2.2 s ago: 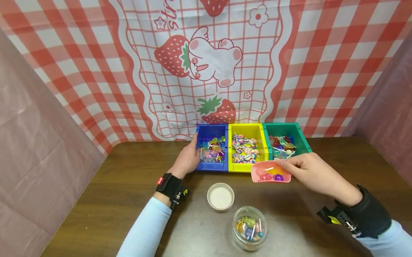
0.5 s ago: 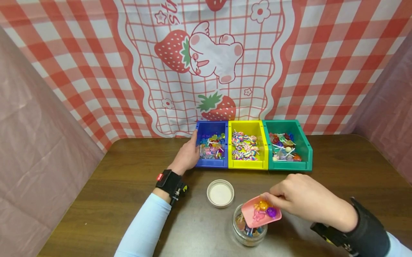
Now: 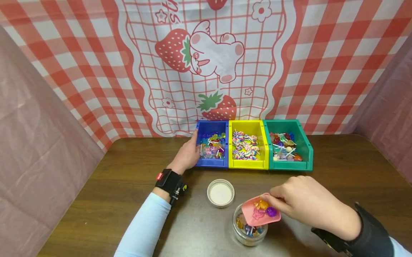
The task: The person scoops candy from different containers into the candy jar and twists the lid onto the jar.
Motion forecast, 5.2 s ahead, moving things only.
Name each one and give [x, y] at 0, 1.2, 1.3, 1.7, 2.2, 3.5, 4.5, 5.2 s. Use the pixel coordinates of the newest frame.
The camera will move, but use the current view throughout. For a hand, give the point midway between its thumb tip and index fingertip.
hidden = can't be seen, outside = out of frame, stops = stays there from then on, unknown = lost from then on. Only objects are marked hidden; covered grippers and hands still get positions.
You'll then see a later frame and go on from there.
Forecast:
pink plastic scoop: [261, 211] [264, 210] [266, 202] [267, 152] [255, 142] [249, 142] [252, 147] [246, 146]
bunch of translucent colorful lollipops: [263, 210] [249, 225] stops
right hand: [274, 205] [277, 200] [279, 194] [284, 159] [264, 141] [255, 139] [259, 138] [255, 143]

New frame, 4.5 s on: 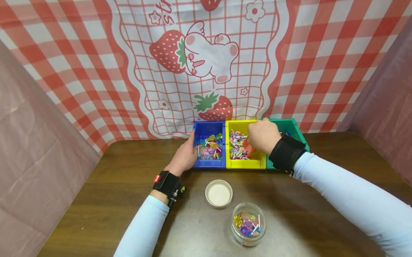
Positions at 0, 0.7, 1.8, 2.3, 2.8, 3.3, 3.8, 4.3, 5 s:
pink plastic scoop: [248, 146] [243, 146] [241, 147] [241, 147] [241, 146] [243, 146] [246, 140] [252, 129] [250, 138]
small bunch of swirl lollipops: hidden hidden [238, 151] [237, 150] [238, 150] [240, 149] [237, 141] [243, 125] [248, 138]
right hand: [255, 138] [252, 142] [251, 146] [253, 144] [255, 144] [256, 144] [262, 140] [269, 131] [268, 137]

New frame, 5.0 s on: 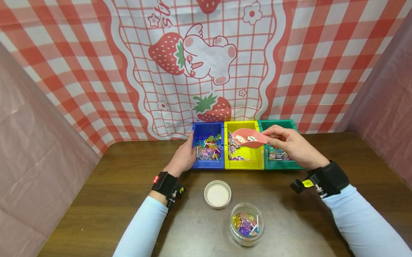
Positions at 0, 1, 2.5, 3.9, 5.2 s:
pink plastic scoop: [248, 138] [257, 199] [255, 205] [254, 195] [243, 146]
small bunch of swirl lollipops: [246, 138] [256, 198] [258, 200] [240, 224] [240, 224]
right hand: [266, 138] [268, 180] [267, 190] [268, 179] [253, 143]

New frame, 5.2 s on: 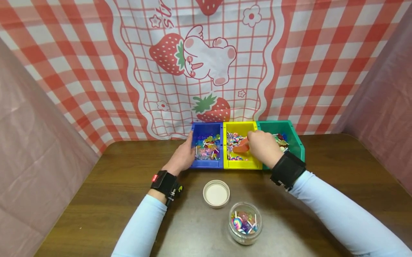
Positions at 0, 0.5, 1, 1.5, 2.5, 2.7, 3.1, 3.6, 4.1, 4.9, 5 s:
pink plastic scoop: [242, 146] [240, 145] [239, 143] [236, 138] [238, 137] [242, 135] [248, 132] [250, 131] [252, 129] [251, 162] [251, 172]
bunch of rainbow swirl lollipops: hidden hidden hidden [232, 137] [234, 138] [236, 136] [242, 132] [243, 128] [247, 127] [248, 163] [249, 173]
right hand: [251, 143] [250, 143] [249, 143] [246, 138] [248, 136] [254, 134] [264, 132] [269, 131] [271, 130] [267, 151] [265, 157]

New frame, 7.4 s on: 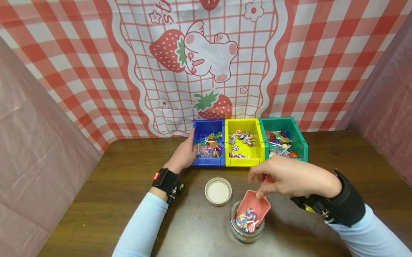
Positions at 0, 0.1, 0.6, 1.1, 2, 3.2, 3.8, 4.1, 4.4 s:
pink plastic scoop: [254, 207] [253, 208] [256, 204] [255, 173] [250, 146] [241, 148] [238, 148] [237, 145] [238, 145]
right hand: [256, 191] [256, 191] [258, 188] [268, 161] [260, 145] [249, 149] [246, 150] [245, 149] [248, 146]

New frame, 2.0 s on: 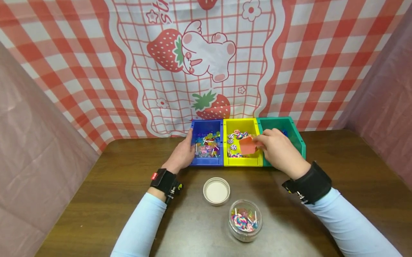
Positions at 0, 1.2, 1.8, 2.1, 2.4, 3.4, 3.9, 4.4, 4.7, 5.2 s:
pink plastic scoop: [248, 146] [239, 148] [236, 148] [236, 145] [236, 145] [236, 147] [239, 143] [242, 130] [245, 124] [247, 151]
single rainbow swirl lollipop: hidden hidden hidden hidden hidden hidden [232, 145] [231, 130] [236, 137] [246, 153]
right hand: [258, 144] [247, 148] [244, 150] [244, 149] [246, 146] [243, 151] [254, 141] [265, 129] [270, 126] [267, 142]

